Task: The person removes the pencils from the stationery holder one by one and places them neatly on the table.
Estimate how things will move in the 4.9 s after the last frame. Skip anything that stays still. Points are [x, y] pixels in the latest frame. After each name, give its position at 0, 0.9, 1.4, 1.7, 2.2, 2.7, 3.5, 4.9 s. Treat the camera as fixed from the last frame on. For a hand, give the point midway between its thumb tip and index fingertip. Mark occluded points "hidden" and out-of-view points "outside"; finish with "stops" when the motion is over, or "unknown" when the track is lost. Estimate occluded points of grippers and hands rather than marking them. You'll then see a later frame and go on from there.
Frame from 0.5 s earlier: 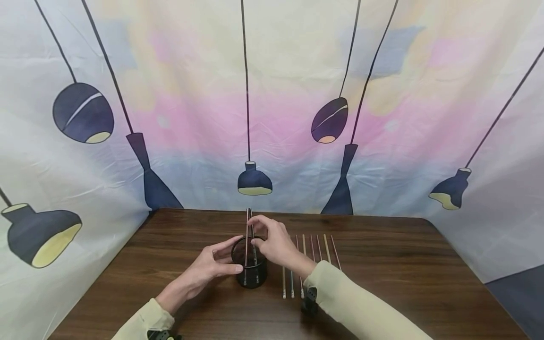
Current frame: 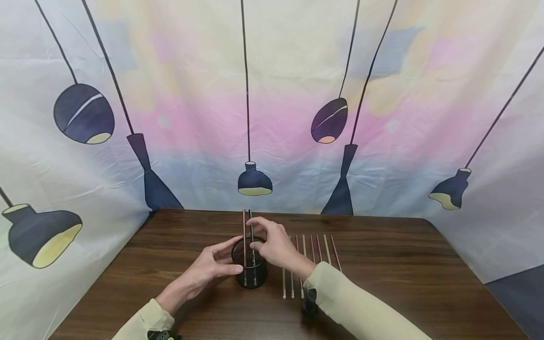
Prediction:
black pencil: [253, 248] [257, 239] [259, 227] [263, 215] [280, 210] [313, 225] [348, 244] [349, 264]
right hand: [240, 234] [245, 223] [247, 212] [251, 200] [270, 196] [303, 209] [338, 228] [335, 253]

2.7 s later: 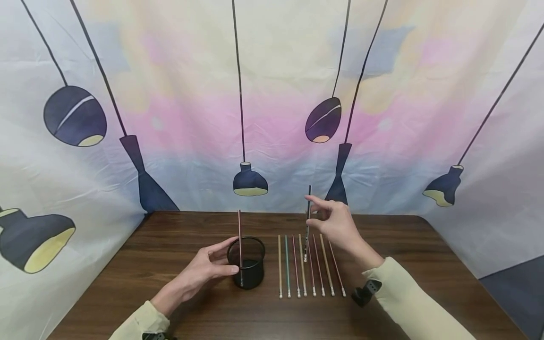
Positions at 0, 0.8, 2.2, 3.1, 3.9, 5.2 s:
black pencil: [308, 224] [343, 243] [345, 263] stops
right hand: [298, 209] [333, 227] [331, 252] [329, 255] [329, 251] [259, 243]

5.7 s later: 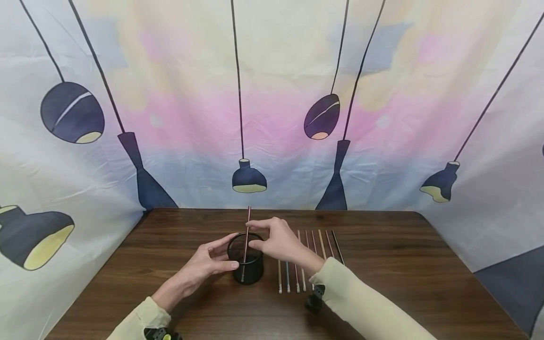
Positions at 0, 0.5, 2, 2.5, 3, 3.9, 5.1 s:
red striped pencil: [246, 245] [245, 245] [245, 245] [246, 243] [248, 237] [262, 213] [344, 230]
right hand: [239, 235] [236, 232] [233, 231] [234, 230] [236, 225] [252, 199] [334, 216]

